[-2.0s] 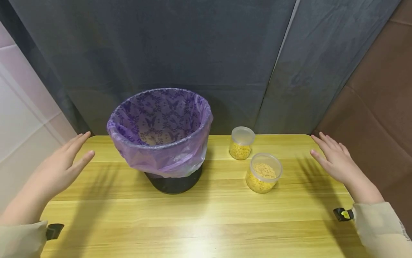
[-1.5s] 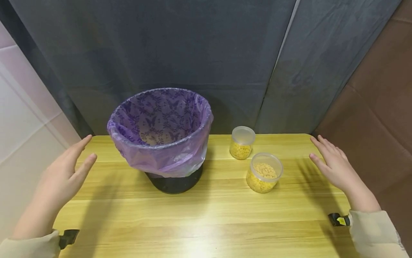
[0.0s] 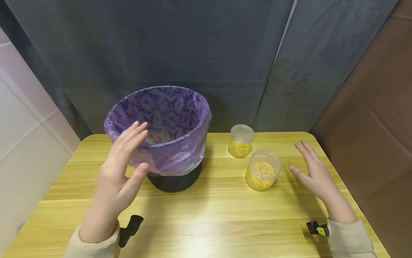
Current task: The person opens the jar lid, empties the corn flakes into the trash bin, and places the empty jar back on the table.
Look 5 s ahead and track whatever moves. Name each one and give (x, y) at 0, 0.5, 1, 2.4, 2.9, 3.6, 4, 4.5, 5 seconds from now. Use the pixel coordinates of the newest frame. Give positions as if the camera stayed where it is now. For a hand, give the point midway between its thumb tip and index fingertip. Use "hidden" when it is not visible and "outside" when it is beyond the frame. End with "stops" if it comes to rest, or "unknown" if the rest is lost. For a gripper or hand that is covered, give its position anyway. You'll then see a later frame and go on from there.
large clear plastic jar of corn flakes: (262, 176) (262, 176) (262, 176) (262, 176) (259, 176) (256, 179) (251, 182) (245, 190) (237, 202)
round translucent jar lid: (265, 165) (265, 165) (265, 165) (265, 165) (263, 164) (260, 167) (255, 169) (249, 178) (240, 192)
left hand: (139, 148) (177, 167) (203, 177) (221, 169) (221, 169) (223, 173) (224, 177) (224, 182) (222, 192)
right hand: (282, 154) (273, 158) (265, 158) (252, 160) (251, 162) (247, 165) (242, 168) (236, 177) (228, 192)

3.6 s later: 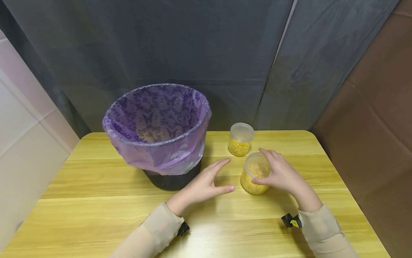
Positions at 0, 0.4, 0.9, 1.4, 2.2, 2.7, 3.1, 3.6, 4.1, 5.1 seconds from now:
large clear plastic jar of corn flakes: (256, 178) (251, 181) (244, 189) (237, 201) (228, 214) (226, 217) stops
round translucent jar lid: (259, 166) (255, 168) (249, 177) (240, 192) (230, 209) (228, 212) (226, 213) stops
left hand: (223, 172) (224, 176) (224, 181) (222, 191) (219, 207) (216, 212) stops
right hand: (246, 164) (242, 167) (236, 176) (227, 191) (218, 208) (215, 213) (213, 215) (213, 215) (214, 216) (209, 209)

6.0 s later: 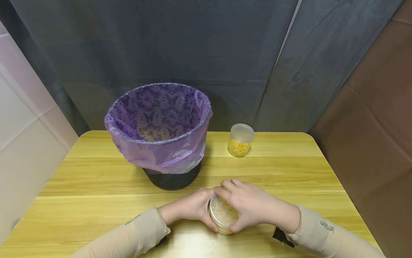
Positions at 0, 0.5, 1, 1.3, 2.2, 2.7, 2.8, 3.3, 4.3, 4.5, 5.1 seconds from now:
round translucent jar lid: (226, 209) (227, 207) (226, 206) (227, 205) (226, 206) (226, 206) (227, 206) (227, 207) (247, 180) (253, 177) (261, 175)
right hand: (212, 207) (214, 208) (209, 205) (211, 201) (212, 205) (213, 206) (214, 206) (215, 208) (234, 181) (239, 176) (249, 173)

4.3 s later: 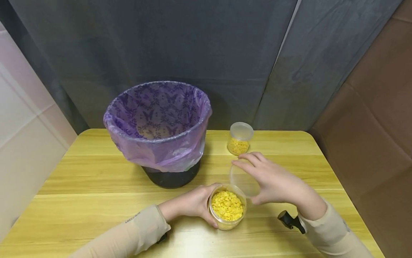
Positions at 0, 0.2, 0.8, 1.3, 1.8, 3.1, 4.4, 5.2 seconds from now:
large clear plastic jar of corn flakes: (227, 207) (227, 207) (227, 207) (227, 207) (228, 207) (226, 208) (218, 204) (208, 199)
round translucent jar lid: (247, 178) (252, 175) (261, 174) (261, 179) (260, 183) (262, 186) stops
left hand: (213, 204) (213, 204) (213, 205) (213, 205) (213, 205) (213, 206) (206, 203) (195, 198)
right hand: (233, 179) (239, 175) (248, 172) (250, 177) (248, 180) (247, 184) (247, 185) (245, 176)

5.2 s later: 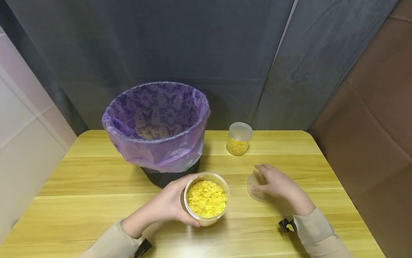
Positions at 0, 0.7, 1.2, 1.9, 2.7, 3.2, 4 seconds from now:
large clear plastic jar of corn flakes: (207, 199) (197, 198) (186, 195) (168, 191) (157, 188) (147, 185) (133, 174)
left hand: (194, 198) (185, 198) (176, 196) (158, 193) (148, 191) (139, 189) (125, 180)
right hand: (244, 176) (234, 149) (224, 139) (211, 122) (199, 111) (195, 110) (193, 111)

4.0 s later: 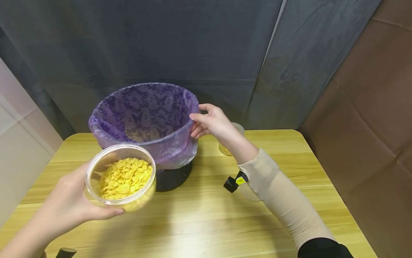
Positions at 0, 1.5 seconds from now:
large clear plastic jar of corn flakes: (122, 178) (95, 167)
left hand: (114, 185) (84, 165)

